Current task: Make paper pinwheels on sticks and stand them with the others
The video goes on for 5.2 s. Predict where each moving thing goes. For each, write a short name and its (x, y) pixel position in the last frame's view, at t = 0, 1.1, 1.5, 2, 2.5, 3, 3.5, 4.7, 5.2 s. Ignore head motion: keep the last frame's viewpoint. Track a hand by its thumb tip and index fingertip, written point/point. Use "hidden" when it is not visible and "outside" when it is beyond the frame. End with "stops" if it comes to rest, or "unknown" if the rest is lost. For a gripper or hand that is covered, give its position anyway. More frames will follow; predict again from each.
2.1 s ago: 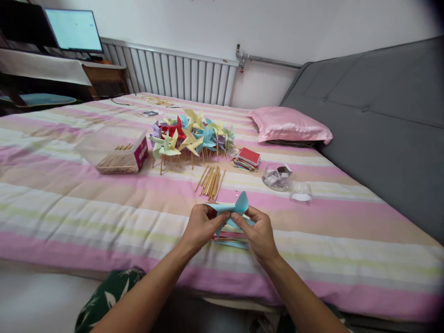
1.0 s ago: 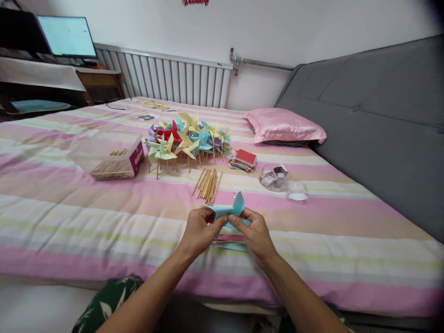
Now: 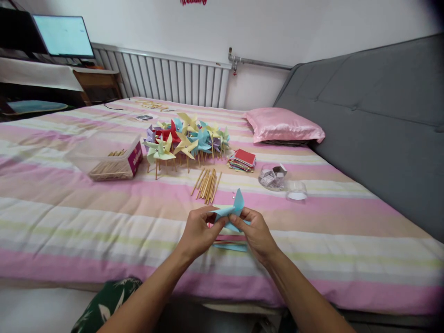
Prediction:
light blue paper pinwheel: (230, 211) (233, 215) (245, 204) (249, 202) (251, 200) (249, 202) (249, 201) (246, 215) (245, 216)
thin wooden stick: (198, 181) (198, 181) (198, 181) (200, 179) (191, 167) (161, 186) (179, 198) (234, 208) (235, 209)
left hand: (229, 219)/(229, 220) (230, 222)/(228, 225) (202, 191)/(202, 194) (193, 191)/(191, 191) (174, 180)/(172, 181) (135, 183)/(133, 181) (176, 185)/(173, 184) (223, 215)/(223, 223) (223, 216)/(222, 224)
right hand: (229, 215)/(225, 214) (229, 218)/(228, 217) (246, 204)/(242, 201) (250, 202)/(247, 200) (252, 200)/(249, 198) (250, 202)/(248, 200) (250, 201)/(247, 200) (251, 211)/(251, 211) (251, 214)/(251, 211)

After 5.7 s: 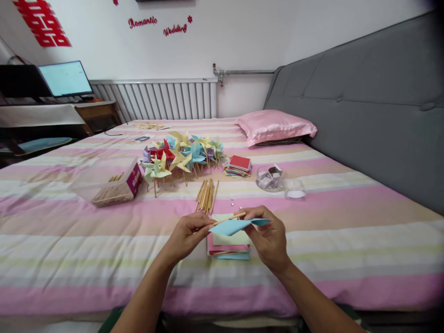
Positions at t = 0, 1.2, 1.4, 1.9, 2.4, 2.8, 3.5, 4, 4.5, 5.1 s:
light blue paper pinwheel: (237, 225) (243, 216) (243, 210) (226, 195) (192, 188) (199, 187) (236, 188) (237, 187) stops
small silver thumbtack: hidden hidden hidden (226, 195) (192, 188) (199, 187) (236, 188) (237, 187) stops
thin wooden stick: (226, 219) (220, 222) (222, 223) (215, 213) (207, 220) (214, 223) (230, 217) (231, 213) (230, 216) (232, 217)
left hand: (217, 228)/(221, 231) (219, 226)/(226, 227) (217, 226)/(224, 228) (216, 219)/(219, 226) (209, 212)/(211, 212) (215, 216)/(216, 213) (233, 230)/(235, 230) stops
right hand: (241, 222)/(246, 221) (247, 214)/(247, 210) (245, 208)/(244, 207) (246, 207)/(244, 201) (222, 230)/(222, 227) (216, 238)/(215, 243) (237, 212)/(236, 209) (248, 204)/(248, 209) (264, 195)/(260, 199) (252, 199)/(249, 207)

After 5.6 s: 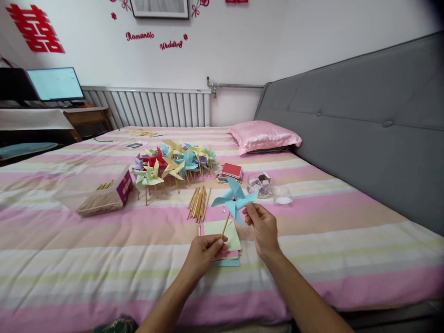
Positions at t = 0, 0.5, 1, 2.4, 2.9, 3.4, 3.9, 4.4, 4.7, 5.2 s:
light blue paper pinwheel: (234, 199) (245, 205) (245, 205) (227, 194) (233, 193) (235, 194) (238, 197) (233, 196) (223, 191) (195, 179)
small silver thumbtack: (234, 199) hidden hidden (226, 195) hidden hidden hidden hidden (222, 191) (196, 180)
thin wooden stick: (226, 223) (233, 229) (232, 229) (221, 219) (221, 212) (224, 212) (226, 215) (221, 217) (217, 216) (194, 208)
left hand: (228, 240)/(228, 242) (231, 244)/(233, 247) (230, 244)/(233, 248) (222, 237)/(223, 236) (214, 233)/(214, 228) (216, 234)/(218, 231) (216, 236)/(219, 234) (217, 235)/(220, 235) (218, 233)/(221, 235) (198, 221)/(196, 220)
right hand: (248, 204)/(245, 209) (244, 207)/(245, 207) (245, 207)/(243, 206) (253, 205)/(252, 201) (254, 205)/(251, 203) (249, 212)/(247, 199) (248, 213)/(244, 202) (246, 213)/(246, 197) (242, 215)/(245, 201) (241, 216)/(243, 203)

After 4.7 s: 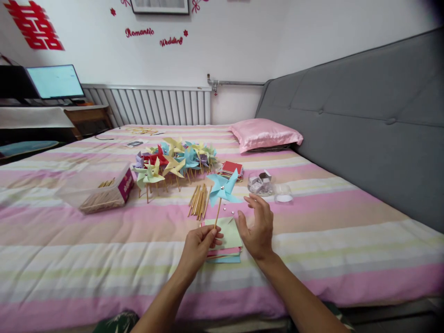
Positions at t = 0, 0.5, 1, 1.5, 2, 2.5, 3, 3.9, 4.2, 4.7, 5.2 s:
light blue paper pinwheel: (223, 188) (195, 176) (159, 169) (117, 171) (129, 176) (134, 170) stops
small silver thumbtack: (223, 188) (197, 177) hidden hidden hidden hidden hidden hidden hidden hidden hidden
thin wooden stick: (218, 213) (195, 205) (163, 191) (123, 190) (129, 194) (135, 190) (137, 191) (139, 189) hidden hidden hidden
left hand: (219, 229)/(222, 231) (199, 218)/(197, 217) (166, 201)/(167, 201) (126, 197)/(126, 194) (130, 199)/(129, 197) (132, 196)/(131, 194) (135, 195)/(135, 195) (178, 214)/(177, 216) (205, 227)/(204, 219) (208, 236)/(207, 227) (208, 235)/(208, 228)
right hand: (243, 212)/(245, 197) (241, 213)/(244, 200) (235, 222)/(241, 215) (233, 226)/(239, 217) (232, 227)/(238, 219) (231, 228)/(238, 220) (232, 228)/(238, 219) (236, 231)/(238, 219) (235, 233)/(235, 222) (235, 234)/(234, 222) (234, 229)/(232, 225)

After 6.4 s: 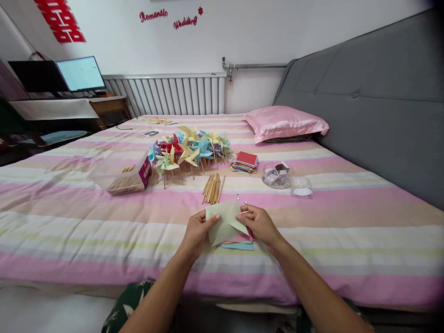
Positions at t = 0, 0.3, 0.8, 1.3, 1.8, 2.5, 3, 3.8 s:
pale green slit paper square: (226, 223) (224, 221) (217, 215) (221, 225) (223, 227) (224, 227) (226, 228) (222, 222)
left hand: (222, 215)/(222, 213) (223, 215)/(225, 214) (216, 211)/(217, 209) (221, 219)/(224, 221) (224, 221)/(227, 225) (222, 216)/(223, 225) (226, 222)/(228, 222) (227, 221)/(226, 216)
right hand: (235, 216)/(235, 214) (236, 214)/(236, 210) (241, 212)/(236, 198) (232, 235)/(229, 235) (230, 226)/(234, 233) (231, 225)/(236, 232) (231, 226)/(238, 233) (229, 224)/(239, 194)

